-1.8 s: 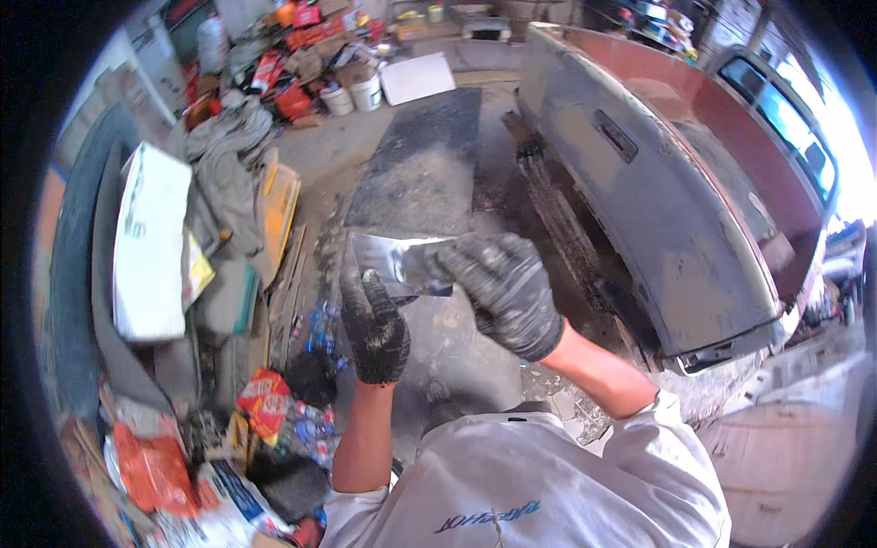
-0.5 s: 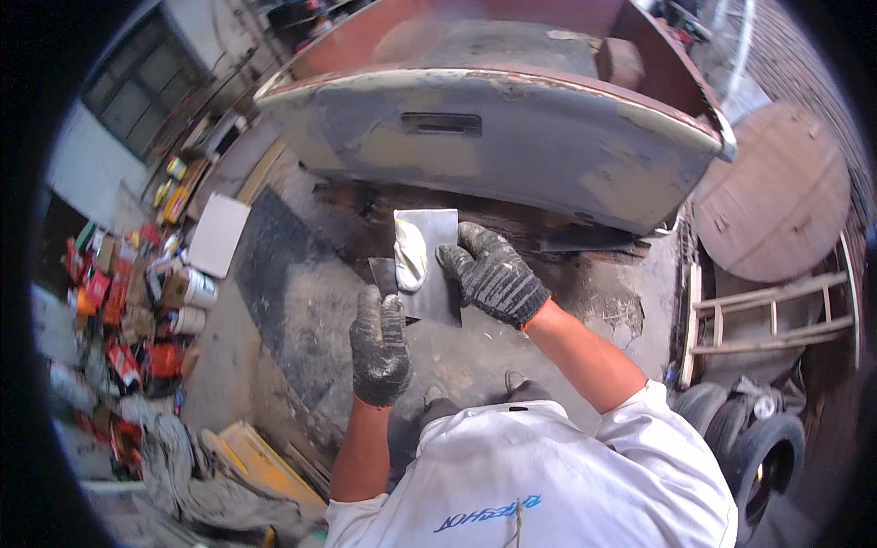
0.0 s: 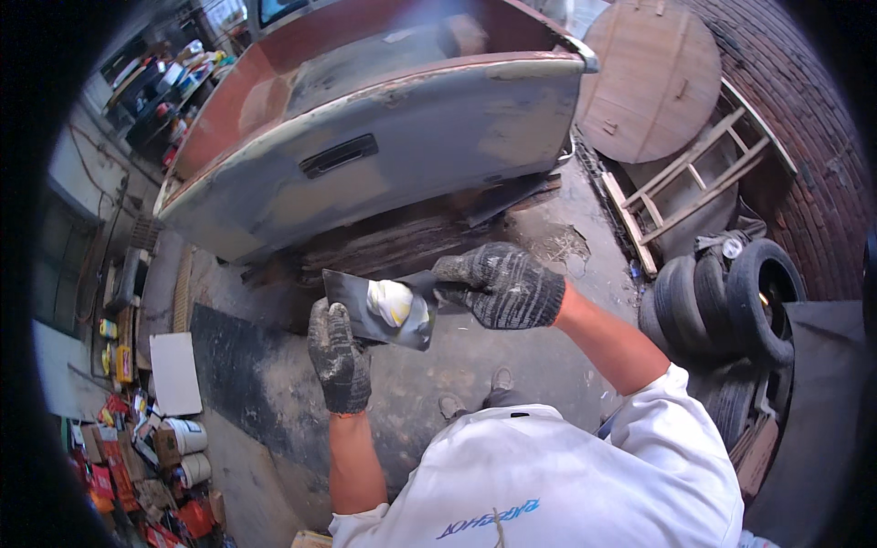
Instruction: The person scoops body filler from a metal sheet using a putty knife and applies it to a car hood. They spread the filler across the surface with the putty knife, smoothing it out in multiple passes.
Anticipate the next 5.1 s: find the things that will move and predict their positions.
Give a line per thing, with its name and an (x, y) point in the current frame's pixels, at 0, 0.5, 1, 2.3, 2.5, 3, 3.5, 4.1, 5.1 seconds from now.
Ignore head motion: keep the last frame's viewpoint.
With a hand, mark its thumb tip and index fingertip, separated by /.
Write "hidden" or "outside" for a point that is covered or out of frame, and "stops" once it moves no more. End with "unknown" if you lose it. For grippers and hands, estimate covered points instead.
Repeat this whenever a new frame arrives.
small metal mixing sheet: (373, 308) (429, 252) (442, 254) (447, 259) (444, 233) (471, 244) (437, 236) hidden (446, 244)
rectangular metal putty knife: (425, 290) (474, 249) (499, 239) (512, 246) (507, 234) (515, 222) (537, 227) (487, 246) (489, 255)
left hand: (336, 310)/(334, 295) (409, 267)/(391, 249) (400, 260)/(394, 237) (412, 254)/(413, 243) (427, 248)/(415, 230) (440, 241)/(434, 233) (407, 250)/(393, 232) (453, 284)/(448, 267) (433, 259)/(420, 245)
right hand: (447, 292)/(437, 278) (513, 285)/(492, 249) (540, 252)/(512, 224) (532, 250)/(515, 229) (539, 263)/(517, 231) (543, 248)/(526, 217) (554, 232)/(553, 213) (508, 234)/(504, 226) (529, 279)/(509, 248)

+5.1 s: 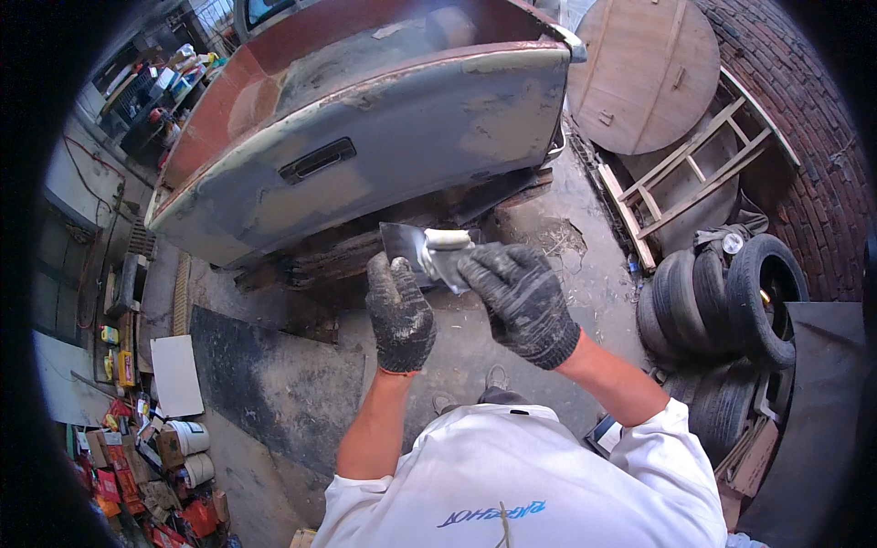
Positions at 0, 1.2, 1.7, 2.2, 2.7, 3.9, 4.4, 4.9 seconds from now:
small metal mixing sheet: (415, 253) (407, 254) (415, 287) (410, 256) (413, 254) (398, 272) (390, 264) (392, 262)
rectangular metal putty knife: (455, 266) (464, 275) (480, 209) (463, 246) (446, 259) (450, 221) (433, 238) (442, 258)
left hand: (401, 269)/(389, 255) (401, 273)/(392, 258) (384, 291)/(384, 284) (384, 266)/(373, 253) (391, 267)/(384, 254) (397, 299)/(388, 276) (361, 285)/(351, 264) (368, 272)/(356, 260)
right hand: (500, 290)/(475, 259) (479, 263)/(476, 264) (486, 225)/(487, 202) (507, 273)/(476, 243) (489, 282)/(461, 247) (470, 221)/(472, 203) (477, 267)/(447, 241) (467, 284)/(437, 252)

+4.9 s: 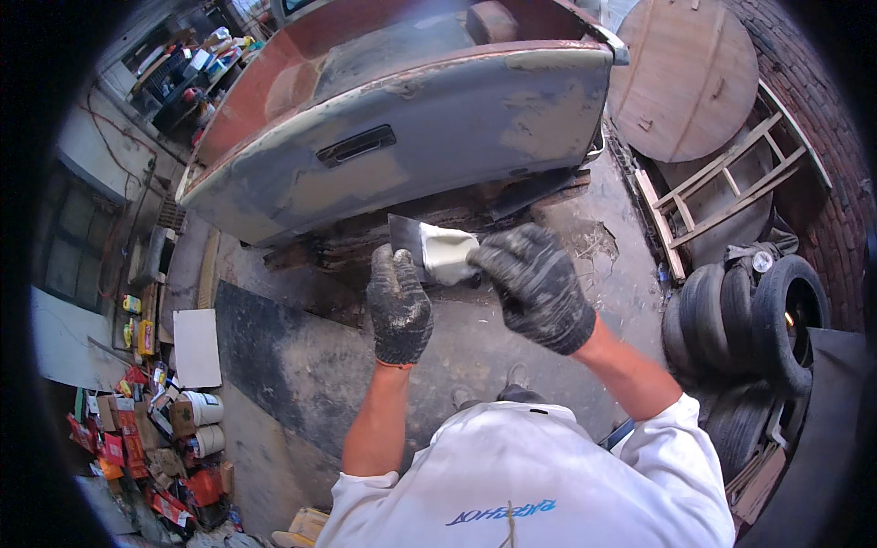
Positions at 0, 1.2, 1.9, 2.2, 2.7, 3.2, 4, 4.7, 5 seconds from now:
small metal mixing sheet: (428, 251) (442, 278) (451, 230) (481, 230) (492, 238) (453, 223) (448, 278) (402, 254) (418, 262)
rectangular metal putty knife: (480, 251) (488, 210) (500, 259) (540, 239) (541, 212) (536, 232) (476, 243) (459, 252) (453, 241)
left hand: (403, 259)/(392, 246) (415, 282)/(415, 271) (432, 242)/(424, 231) (458, 235)/(453, 229) (451, 234)/(449, 225) (426, 238)/(416, 226) (403, 275)/(400, 265) (380, 263)/(376, 252) (375, 265)/(375, 248)
right hand: (501, 279)/(475, 245) (509, 208)/(513, 196) (540, 281)/(515, 248) (551, 273)/(533, 237) (558, 246)/(541, 205) (557, 227)/(556, 216) (502, 249)/(499, 227) (481, 279)/(450, 247) (498, 260)/(462, 231)

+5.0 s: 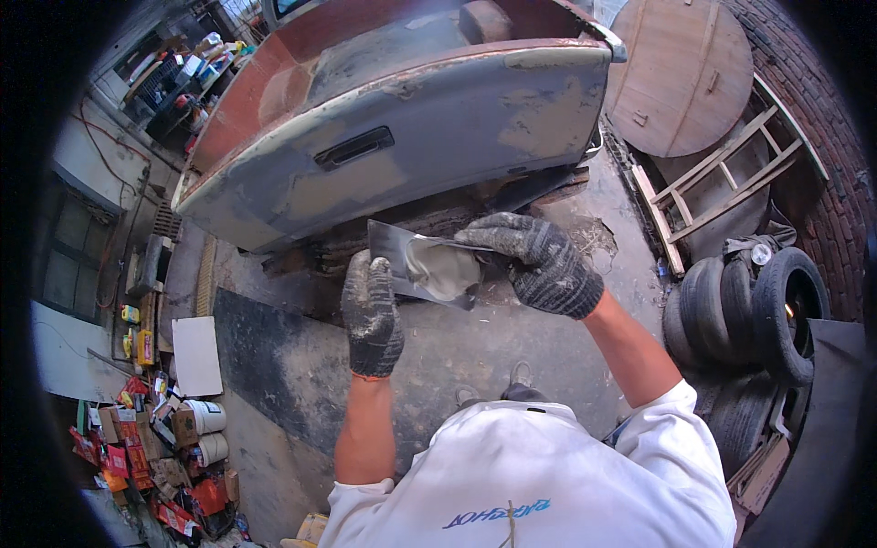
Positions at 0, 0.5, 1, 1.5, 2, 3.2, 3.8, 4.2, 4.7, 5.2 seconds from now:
small metal mixing sheet: (422, 266) (398, 249) (434, 250) (410, 249) (468, 247) (434, 250) (436, 252) (431, 227) (429, 222) (428, 221)
rectangular metal putty knife: (459, 245) (476, 266) (462, 252) (489, 257) (500, 246) (559, 187) (581, 173) (546, 116) (516, 112) (522, 114)
left hand: (379, 271)/(378, 253) (365, 272)/(352, 256) (428, 279)/(422, 260) (386, 291)/(361, 270) (438, 279)/(435, 269) (413, 253)/(413, 265) (413, 266)/(414, 266) (421, 244)/(420, 237) (424, 235)/(421, 228) (420, 231)/(415, 223)
right hand: (505, 262)/(468, 234) (495, 258)/(499, 251) (479, 238)/(478, 234) (509, 247)/(506, 239) (519, 237)/(516, 229) (568, 186)/(569, 187) (588, 172)/(585, 169) (560, 130)/(553, 115) (525, 125)/(513, 113) (529, 123)/(517, 111)

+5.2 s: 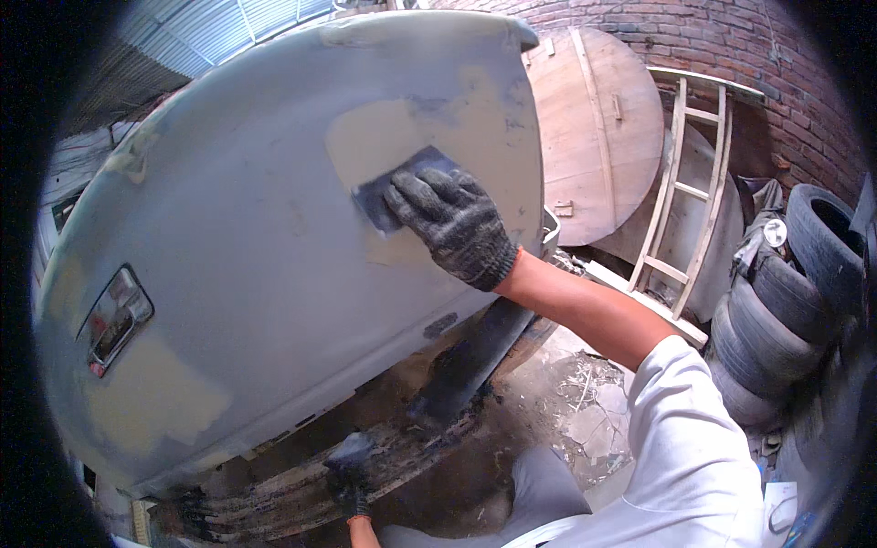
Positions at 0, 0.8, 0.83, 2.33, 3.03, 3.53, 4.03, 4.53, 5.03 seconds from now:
small metal mixing sheet: (351, 449) (350, 470) (350, 472) (349, 482) stops
rectangular metal putty knife: (400, 188) (390, 150) (396, 166) (570, 328) (616, 373) (641, 358) (528, 430) (536, 410) (551, 394)
long dark flexible spreader blade: (473, 362) (473, 362) (473, 362) (478, 356) (506, 407) (533, 427) (508, 494) (517, 462) (511, 439)
left hand: (347, 465)/(337, 454) (356, 493)/(344, 481) (354, 492)/(342, 479) (438, 391)/(416, 373) (455, 484)/(453, 437) (511, 495)/(506, 464) (510, 482)/(525, 482) (498, 491)/(539, 485) (491, 483)/(536, 480)
right hand: (423, 205)/(388, 181) (413, 177)/(384, 151) (420, 194)/(387, 170) (583, 334)/(579, 321) (635, 377)/(633, 372) (645, 370)/(649, 366) (549, 451)/(524, 440) (553, 431)/(531, 417) (572, 408)/(550, 394)

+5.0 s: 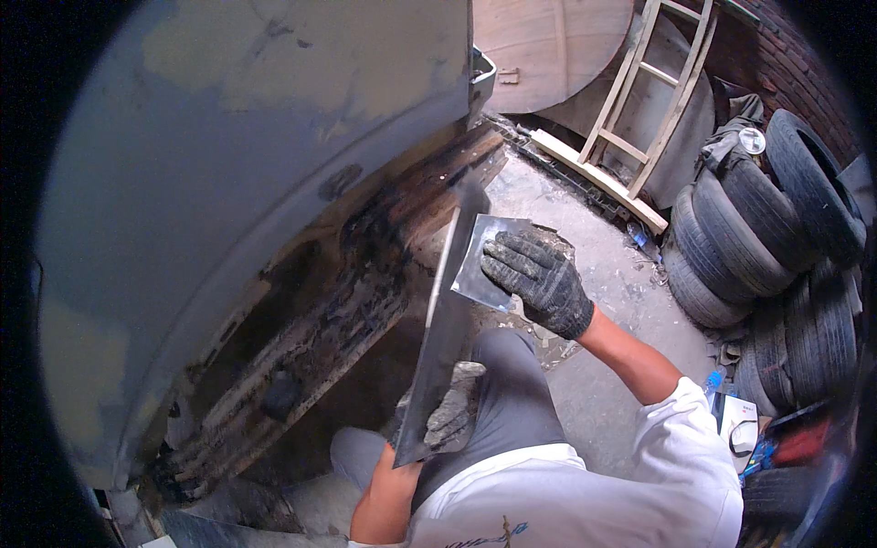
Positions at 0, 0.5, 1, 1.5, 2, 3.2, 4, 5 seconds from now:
rectangular metal putty knife: (491, 263) (485, 249) (474, 257) (645, 76) outside hidden outside (402, 199)
long dark flexible spreader blade: (443, 322) (438, 308) (449, 317) (366, 139) outside (268, 64) outside (310, 161)
left hand: (426, 380)/(480, 372) (425, 366)/(476, 364) (442, 362)/(485, 347) (197, 184)/(201, 151) unknown
right hand: (517, 281)/(488, 262) (509, 269)/(479, 248) (496, 286)/(474, 261) (641, 26)/outside outside (388, 61)/(351, 11) outside (419, 148)/(383, 94)

